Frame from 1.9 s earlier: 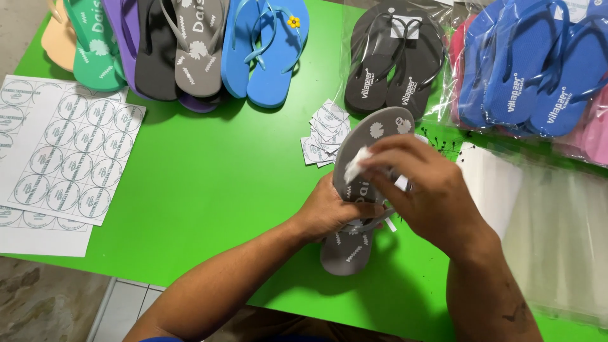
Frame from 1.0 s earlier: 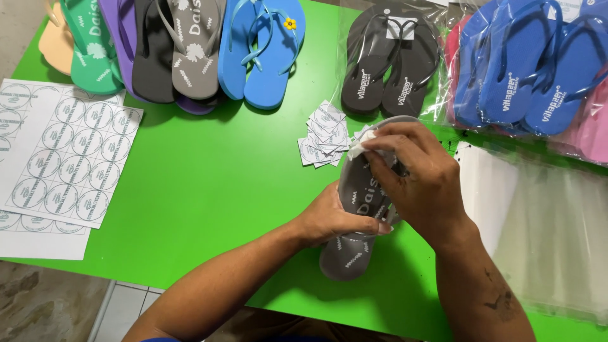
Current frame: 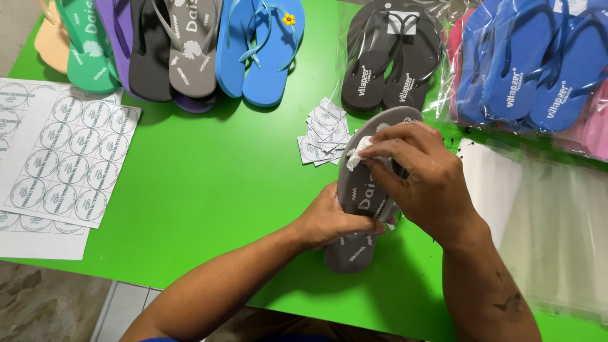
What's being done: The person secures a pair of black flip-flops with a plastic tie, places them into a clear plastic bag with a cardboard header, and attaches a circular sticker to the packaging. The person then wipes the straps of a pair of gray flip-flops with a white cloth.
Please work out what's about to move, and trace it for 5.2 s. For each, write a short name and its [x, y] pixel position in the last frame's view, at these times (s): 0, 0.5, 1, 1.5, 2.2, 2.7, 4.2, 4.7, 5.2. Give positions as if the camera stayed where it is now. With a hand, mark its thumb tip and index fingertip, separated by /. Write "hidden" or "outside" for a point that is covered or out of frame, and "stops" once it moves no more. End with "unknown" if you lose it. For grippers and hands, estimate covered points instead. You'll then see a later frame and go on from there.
gray Daisy flip-flop: [367, 192] [350, 171] [343, 172] [353, 164] [358, 165] [370, 172] [348, 158] [363, 166] [352, 159]
crumpled white cloth: [359, 153] [402, 139] [398, 133] [366, 142] [349, 153] [384, 120] [365, 133] [418, 106] [402, 117]
left hand: [384, 229]/[390, 208] [365, 184]/[375, 172] [345, 161]/[362, 159] [364, 182]/[368, 167] [373, 200]/[370, 174] [387, 227]/[378, 189] [346, 187]/[350, 173] [365, 202]/[373, 178] [350, 188]/[367, 158]
right hand: [367, 158]/[365, 151] [404, 141]/[409, 127] [399, 135]/[408, 124] [374, 148]/[376, 139] [357, 157]/[357, 148] [392, 126]/[390, 123] [362, 141]/[361, 137] [423, 103]/[430, 104] [404, 118]/[414, 115]

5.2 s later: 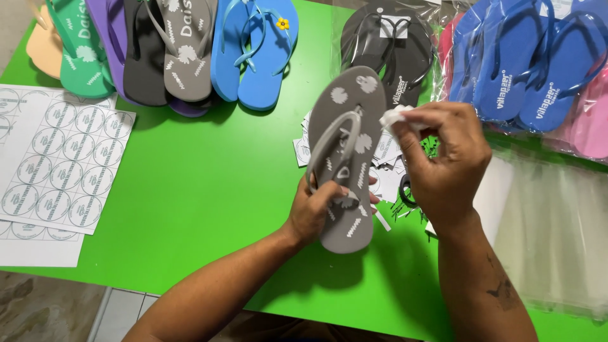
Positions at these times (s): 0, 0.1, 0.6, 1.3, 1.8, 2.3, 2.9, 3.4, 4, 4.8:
gray Daisy flip-flop: [347, 160] [332, 150] [350, 164] [326, 137] [317, 136] [320, 136] [326, 139] [359, 152] [339, 141] [319, 137]
crumpled white cloth: [394, 118] [357, 147] [377, 125] [384, 146] [342, 195] [344, 204] [351, 197] [360, 177] [339, 200] [348, 202]
left hand: [345, 189]/[362, 159] [329, 174]/[331, 165] [350, 195]/[369, 177] [338, 161]/[344, 143] [344, 152]/[349, 151] [328, 143]/[345, 152] [296, 144]/[349, 155] [322, 169]/[333, 154] [315, 157]/[359, 162] [289, 147]/[344, 154]
right hand: [397, 119]/[407, 115] [363, 149]/[368, 140] [374, 135]/[376, 125] [383, 150]/[393, 144] [344, 200]/[347, 192] [346, 210]/[349, 201] [354, 203]/[357, 194] [363, 184]/[368, 178] [348, 203]/[345, 198] [351, 210]/[354, 201]

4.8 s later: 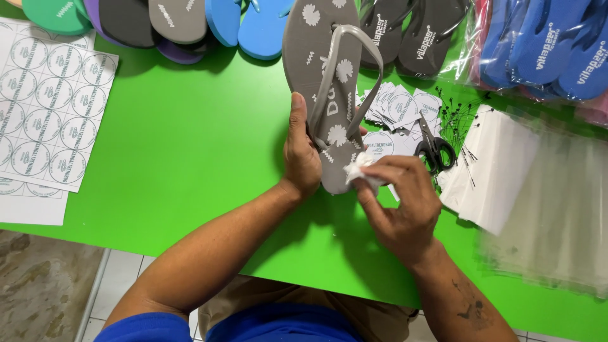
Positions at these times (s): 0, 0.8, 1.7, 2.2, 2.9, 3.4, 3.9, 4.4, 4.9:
gray Daisy flip-flop: [331, 92] [330, 89] [334, 93] [343, 102] [379, 148] [375, 187] [366, 231] [365, 195] [374, 137]
crumpled white cloth: [359, 169] [359, 169] [366, 160] [389, 163] [439, 141] [473, 125] [402, 185] [450, 159] [447, 129]
left hand: [296, 102]/[358, 113] [318, 101]/[347, 100] [322, 104]/[330, 114] [357, 112]/[332, 80] [381, 156]/[361, 89] [362, 201]/[394, 131] [360, 245]/[372, 226] [356, 206]/[371, 181] [372, 152]/[369, 119]
right hand: [362, 178]/[366, 167] [359, 181]/[337, 170] [368, 167]/[372, 163] [394, 161]/[399, 153] [433, 147]/[443, 140] [486, 128]/[489, 118] [398, 188]/[390, 183] [447, 163]/[445, 159] [447, 130]/[459, 125]

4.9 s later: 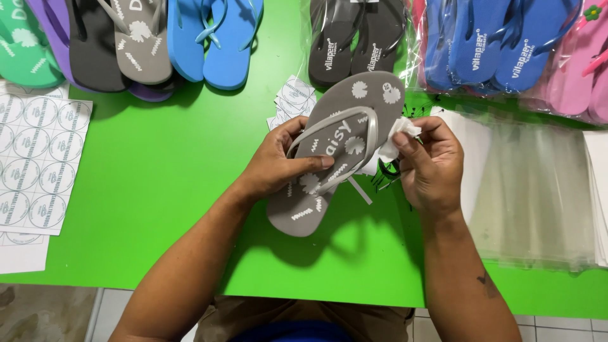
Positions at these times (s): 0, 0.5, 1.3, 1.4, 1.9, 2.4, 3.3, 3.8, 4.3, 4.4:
gray Daisy flip-flop: [333, 150] [305, 111] [257, 111] [256, 110] [263, 105] [312, 125] [254, 150] [187, 176] stops
gray Daisy flip-flop: [140, 14] [140, 14] [140, 14] [140, 14] [140, 14] [140, 14] [140, 14] [140, 14] [140, 14] [124, 3]
crumpled white cloth: [401, 134] [336, 179] [329, 178] [316, 198] [365, 176] [357, 184] [358, 186] [352, 188] stops
left hand: [332, 164]/[327, 134] [310, 125]/[292, 105] [273, 112]/[243, 106] [268, 111]/[240, 105] [277, 110]/[250, 99] [307, 129]/[290, 106] [256, 138]/[232, 114] [184, 168]/[121, 127] [121, 40]/[84, 26] [111, 12]/[82, 6]
right hand: [400, 136]/[410, 130] [334, 181]/[342, 171] [319, 186]/[332, 176] [307, 201]/[320, 191] [358, 171]/[347, 163] [324, 181]/[332, 183] [328, 184]/[333, 182] [325, 185]/[331, 185] [326, 188]/[329, 180] [325, 189]/[328, 181]

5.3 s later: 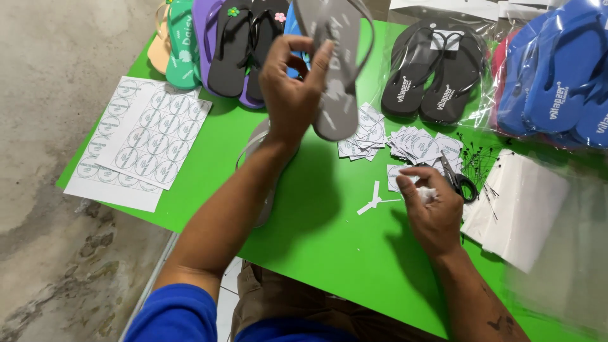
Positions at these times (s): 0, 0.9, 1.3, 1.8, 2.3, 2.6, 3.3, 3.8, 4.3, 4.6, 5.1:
gray Daisy flip-flop: [333, 55] [386, 155] [379, 179] [381, 199] [381, 191] [390, 190] [375, 159] stops
crumpled white cloth: [425, 194] [421, 195] [472, 173] [442, 167] [421, 174] [435, 170] [427, 175] stops
left hand: [324, 49]/[315, 56] [399, 130]/[383, 130] [396, 155]/[390, 155] [404, 178]/[400, 172] [398, 168]/[395, 164] [417, 171]/[422, 165] [374, 133]/[380, 143] [369, 130]/[375, 138] [371, 129]/[376, 139] stops
right hand: [403, 181]/[405, 175] [380, 186]/[385, 192] [459, 162]/[453, 153] [445, 166]/[451, 153] [416, 176]/[421, 169] [437, 173]/[439, 169] [425, 174]/[428, 170] stops

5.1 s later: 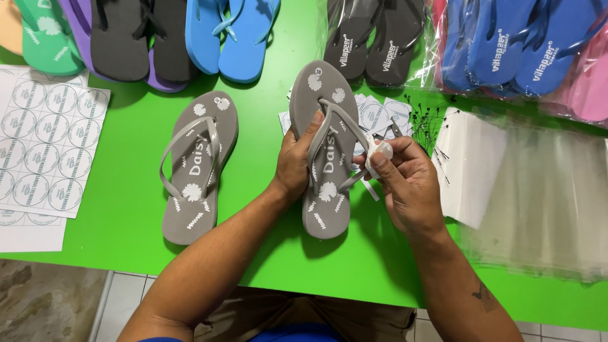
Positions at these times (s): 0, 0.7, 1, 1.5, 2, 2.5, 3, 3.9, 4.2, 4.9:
crumpled white cloth: [378, 155] [380, 156] [380, 156] [380, 155] [380, 157] [380, 156] [381, 157] [380, 156] [381, 155] [360, 109]
right hand: [376, 155]/[379, 147] [378, 155]/[380, 145] [379, 155]/[380, 145] [378, 156]/[380, 146] [376, 156]/[380, 147] [378, 155]/[381, 146] [378, 156]/[380, 147] [378, 155]/[380, 146] [379, 154]/[381, 145] [352, 107]/[356, 97]

